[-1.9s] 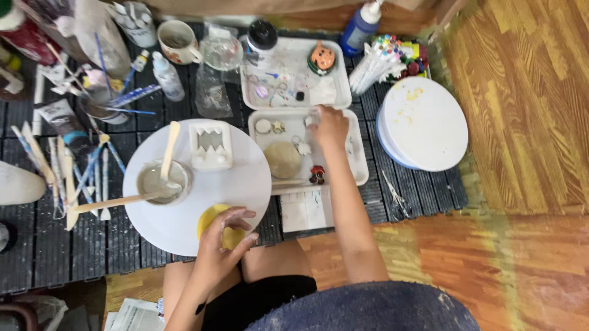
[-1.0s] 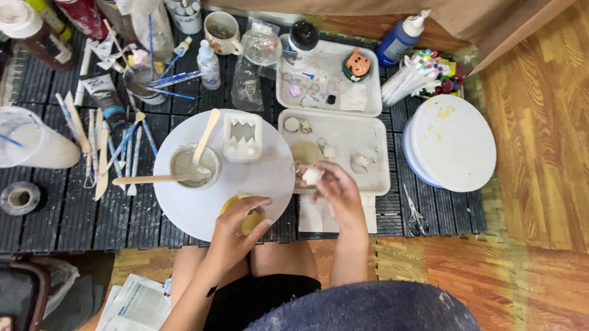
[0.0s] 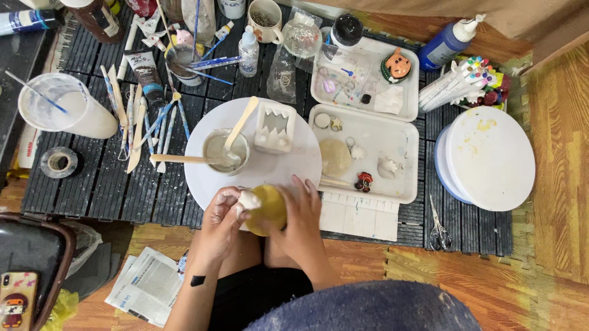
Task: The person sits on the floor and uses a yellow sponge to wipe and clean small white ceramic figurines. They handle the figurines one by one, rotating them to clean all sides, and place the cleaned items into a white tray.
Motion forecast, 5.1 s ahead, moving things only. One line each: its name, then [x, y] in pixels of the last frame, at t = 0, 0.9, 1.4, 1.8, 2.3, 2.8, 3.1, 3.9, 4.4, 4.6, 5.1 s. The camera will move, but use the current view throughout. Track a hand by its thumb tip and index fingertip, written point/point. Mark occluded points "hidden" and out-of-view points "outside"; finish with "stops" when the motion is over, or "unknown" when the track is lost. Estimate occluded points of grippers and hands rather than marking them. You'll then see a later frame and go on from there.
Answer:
small white figurine with key ring: [248, 200] [264, 194] [266, 202] [273, 197] [265, 205] [267, 207] [269, 208] [281, 206] [273, 204] stops
round yellow sponge: [265, 210] [287, 215] [287, 214] [271, 208] [291, 219] [294, 218] [293, 219] [292, 220] [290, 227] [297, 215] [288, 229]
left hand: [239, 205]/[239, 195] [259, 206]/[258, 184] [266, 211]/[261, 199] [269, 208]/[266, 197] [267, 216]/[261, 202] [267, 216]/[271, 196] [270, 217]/[272, 196] [281, 216]/[284, 197] [273, 213]/[273, 196] stops
right hand: [270, 222]/[282, 189] [278, 220]/[283, 195] [276, 215]/[280, 204] [274, 213]/[271, 208] [283, 214]/[284, 209] [287, 215]/[288, 211] [284, 213]/[285, 210] [287, 222]/[288, 221] [281, 215]/[289, 218] [293, 211]/[299, 210] [278, 219]/[287, 219]

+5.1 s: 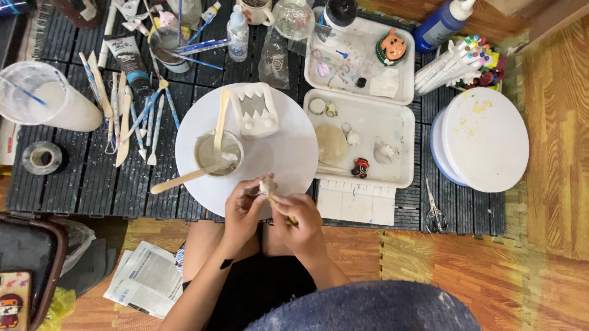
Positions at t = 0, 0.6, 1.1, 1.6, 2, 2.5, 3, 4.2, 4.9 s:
round yellow sponge: [283, 212] [285, 204] [291, 196] [274, 206] [286, 195] [280, 204] [285, 216] [288, 220] [299, 192]
left hand: [266, 194]/[265, 180] [264, 195]/[262, 178] [255, 194]/[259, 174] [258, 194]/[256, 175] [265, 201]/[264, 180] [264, 203]/[263, 185] [258, 198]/[261, 182] [262, 204]/[258, 187] [259, 203]/[255, 186]
right hand: [273, 203]/[281, 204] [274, 196]/[281, 198] [283, 191]/[291, 191] [263, 200]/[269, 202] [276, 188]/[282, 189] [277, 202]/[284, 207] [274, 208]/[279, 210] [271, 207]/[278, 211] [290, 180]/[296, 177]

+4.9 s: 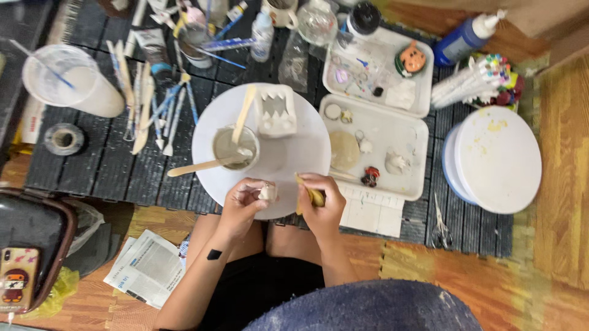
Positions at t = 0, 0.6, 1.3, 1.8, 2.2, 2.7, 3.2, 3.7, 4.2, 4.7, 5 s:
small white figurine with key ring: [268, 193] [256, 176] [265, 173] [267, 186] [269, 190] [270, 189] [264, 180] [258, 185] [263, 188] [255, 188] [251, 171]
round yellow sponge: [309, 196] [285, 173] stops
small clear spray bottle: [261, 36] [261, 36] [370, 141] [286, 213] [283, 222] [287, 218] [283, 215] [277, 212] [279, 214] [324, 31] [257, 24]
left hand: [267, 204]/[263, 187] [255, 184]/[252, 167] [260, 180]/[264, 163] [266, 192]/[266, 174] [267, 199]/[268, 179] [268, 197]/[271, 177] [258, 188]/[265, 169] [245, 184]/[268, 176] [254, 191]/[270, 177] [261, 197]/[263, 178] [249, 183]/[247, 157]
right hand: [300, 183]/[307, 181] [266, 37]/outside [384, 129]/[396, 115] [278, 211]/[278, 192] [271, 225]/[278, 200] [277, 222]/[283, 195] [271, 217]/[279, 189] [269, 211]/[275, 189] [269, 214]/[276, 192] [309, 36]/[342, 8] [251, 23]/[255, 4]

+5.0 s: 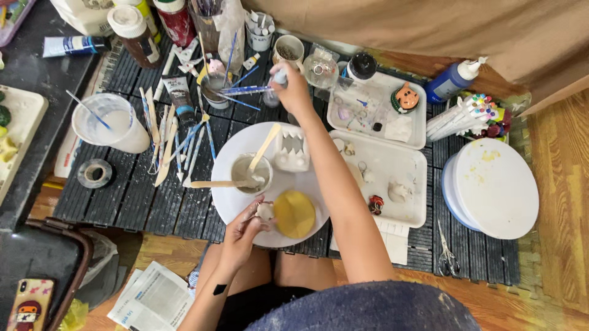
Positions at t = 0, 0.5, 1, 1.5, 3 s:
small white figurine with key ring: [264, 212] [267, 213] [273, 228] [272, 227] [278, 241]
round yellow sponge: [294, 214] [294, 207] [310, 229] [272, 244] [301, 253]
small clear spray bottle: [275, 87] [289, 99] stops
left hand: [262, 223]/[261, 198] [263, 226]/[263, 209] [269, 235]/[273, 218] [269, 235]/[272, 220] [276, 251]/[277, 232]
right hand: [269, 83]/[273, 69] [291, 205]/[310, 183] [304, 230]/[309, 218] [282, 247]/[279, 247] [302, 244]/[293, 247]

